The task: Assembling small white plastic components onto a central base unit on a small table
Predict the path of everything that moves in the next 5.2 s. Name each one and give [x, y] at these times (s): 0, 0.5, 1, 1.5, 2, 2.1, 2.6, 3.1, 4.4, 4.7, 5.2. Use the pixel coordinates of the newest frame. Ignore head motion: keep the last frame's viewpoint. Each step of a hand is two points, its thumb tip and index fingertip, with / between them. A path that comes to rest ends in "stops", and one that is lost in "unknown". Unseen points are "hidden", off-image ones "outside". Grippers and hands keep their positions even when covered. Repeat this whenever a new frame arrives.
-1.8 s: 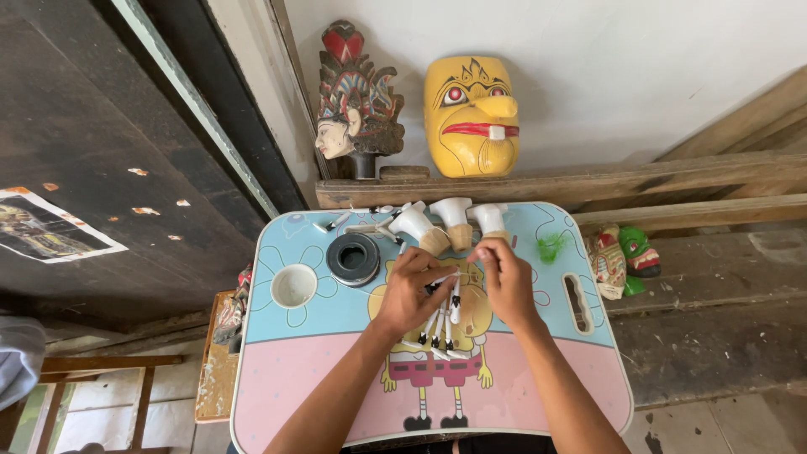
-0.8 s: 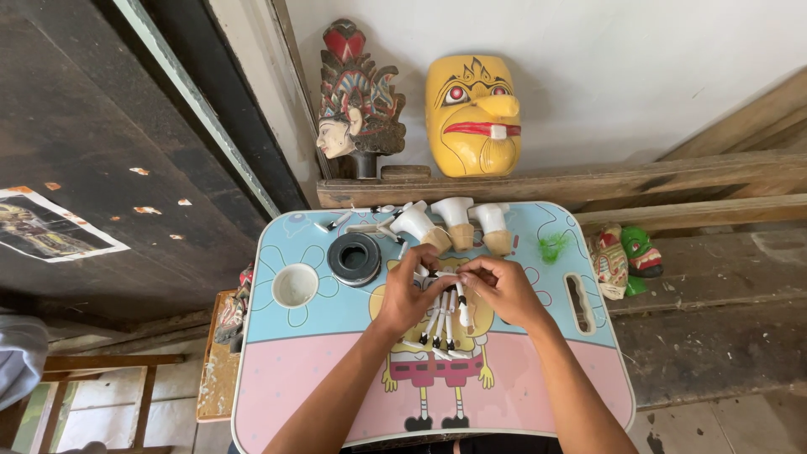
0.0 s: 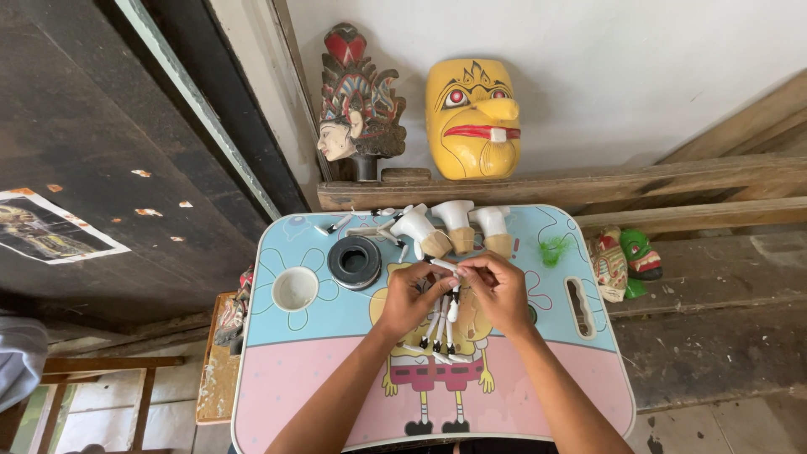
white jointed puppet arm with black bands: [445, 267] [451, 263] [452, 255] [450, 252] [448, 249] [450, 248] [452, 251] [459, 246] [459, 259] stops
left hand: [460, 281]/[453, 276] [459, 278]/[456, 269] [455, 275]/[455, 266] [449, 271]/[449, 267] [445, 273]/[443, 270] [444, 273]/[446, 275] [440, 276]/[443, 277] [447, 278]/[450, 276] [446, 275]/[443, 274] [444, 273]/[441, 274] [449, 278]/[449, 277]

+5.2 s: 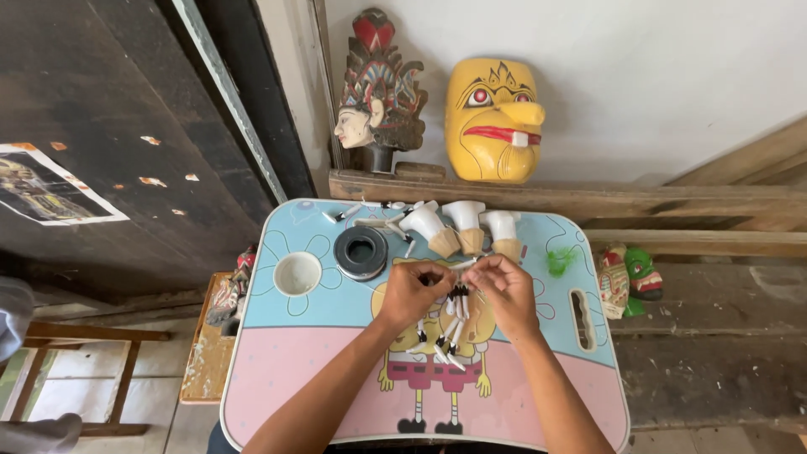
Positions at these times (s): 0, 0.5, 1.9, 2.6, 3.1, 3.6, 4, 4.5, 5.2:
white jointed puppet arm with black bands: [469, 262] [474, 255] [465, 299] [465, 298] [464, 298] [466, 300] [464, 301] [465, 302] [467, 308]
bunch of white and black puppet limbs: [451, 333] [464, 330] [469, 342] stops
left hand: [457, 279]/[456, 278] [454, 280]/[455, 282] [451, 276]/[449, 275] [455, 278]/[452, 274] [458, 278]/[455, 273] [452, 278]/[451, 276] [446, 274]/[447, 276] [438, 268]/[442, 272] [428, 262]/[436, 266]

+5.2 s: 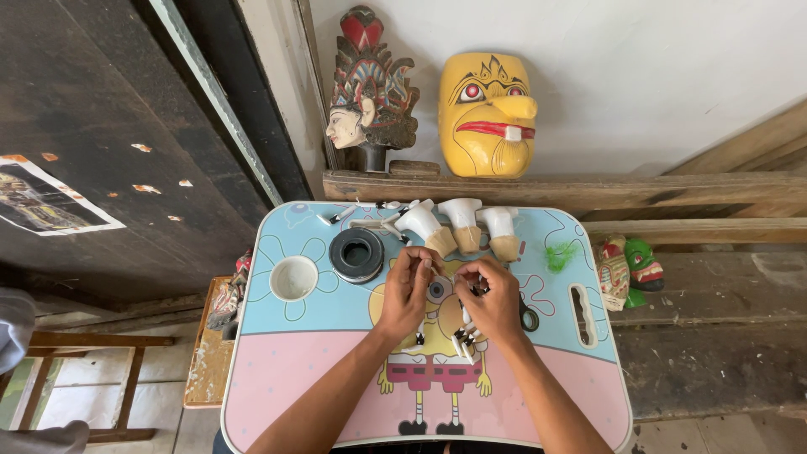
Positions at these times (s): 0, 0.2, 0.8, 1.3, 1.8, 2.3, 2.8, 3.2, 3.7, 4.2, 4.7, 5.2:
left hand: [423, 260]/[431, 265] [424, 260]/[435, 264] [428, 261]/[437, 265] [417, 254]/[427, 258] [413, 252]/[423, 253] [424, 254]/[436, 259] [433, 257]/[441, 259] [448, 266]/[444, 262] [457, 277]/[457, 270] stops
right hand: [459, 277]/[457, 276] [461, 278]/[459, 277] [452, 285]/[452, 282] [450, 286]/[447, 277] [447, 282]/[445, 281] [445, 286]/[451, 277] [458, 271]/[453, 268] [469, 269]/[465, 265] [465, 267]/[461, 266] [468, 268]/[466, 257] stops

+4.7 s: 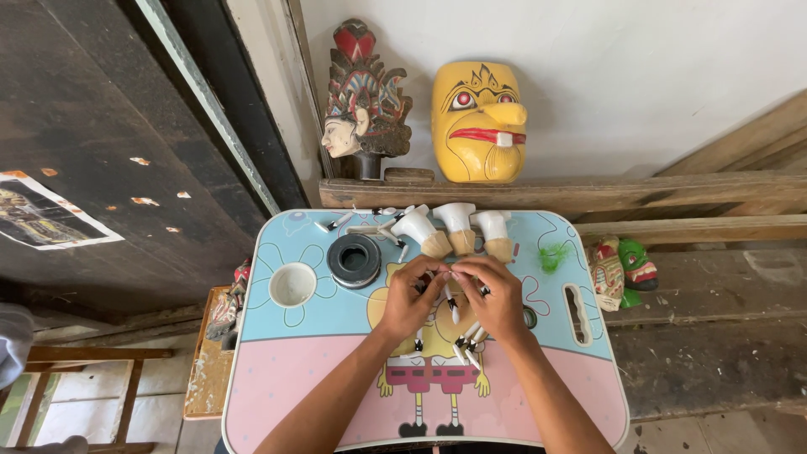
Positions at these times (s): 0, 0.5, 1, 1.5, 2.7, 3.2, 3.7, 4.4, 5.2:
white puppet torso with tan base: [422, 232] [422, 232] [422, 232] [422, 232] [427, 242] [434, 249] [444, 259] [434, 261] [445, 269]
left hand: [448, 273]/[451, 271] [450, 274]/[452, 271] [451, 276]/[452, 274] [452, 282]/[452, 278] [451, 279]/[431, 244] [447, 282]/[437, 256] [459, 289]/[453, 262] [457, 286]/[410, 245] [453, 288]/[444, 260]
right hand: [455, 272]/[450, 266] [459, 272]/[455, 262] [457, 273]/[446, 272] [463, 273]/[457, 275] [474, 262]/[467, 262] [467, 264]/[459, 263] [465, 271]/[460, 271] [476, 264]/[466, 263] [481, 260]/[479, 261]

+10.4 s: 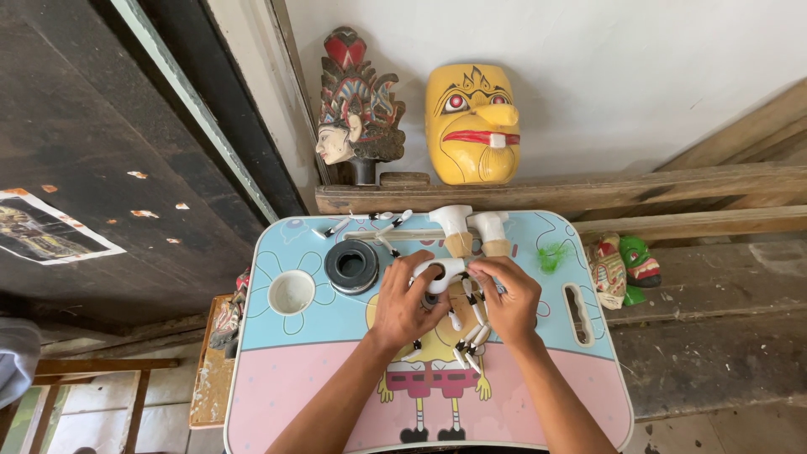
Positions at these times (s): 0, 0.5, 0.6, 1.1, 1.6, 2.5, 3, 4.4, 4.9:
white puppet torso with tan base: [441, 274] [443, 275] [443, 274] [444, 275] [445, 276] [441, 282] [442, 281] [440, 299] [436, 300]
white jointed puppet arm with black bands: [467, 291] [470, 293] [469, 292] [472, 293] [473, 295] [462, 310] [460, 310] [473, 301] [473, 302]
left hand: [441, 286]/[440, 272] [442, 285]/[441, 269] [442, 285]/[441, 269] [445, 286]/[442, 270] [450, 288]/[443, 271] [441, 284]/[440, 283] [443, 282]/[439, 285] [423, 271]/[425, 278] [417, 268]/[421, 275]
right hand: [473, 265]/[467, 265] [475, 264]/[466, 263] [477, 264]/[466, 262] [474, 266]/[467, 263] [470, 271]/[466, 257] [453, 282]/[454, 269] [454, 279]/[454, 267] [446, 299]/[449, 273] [474, 268]/[470, 256]

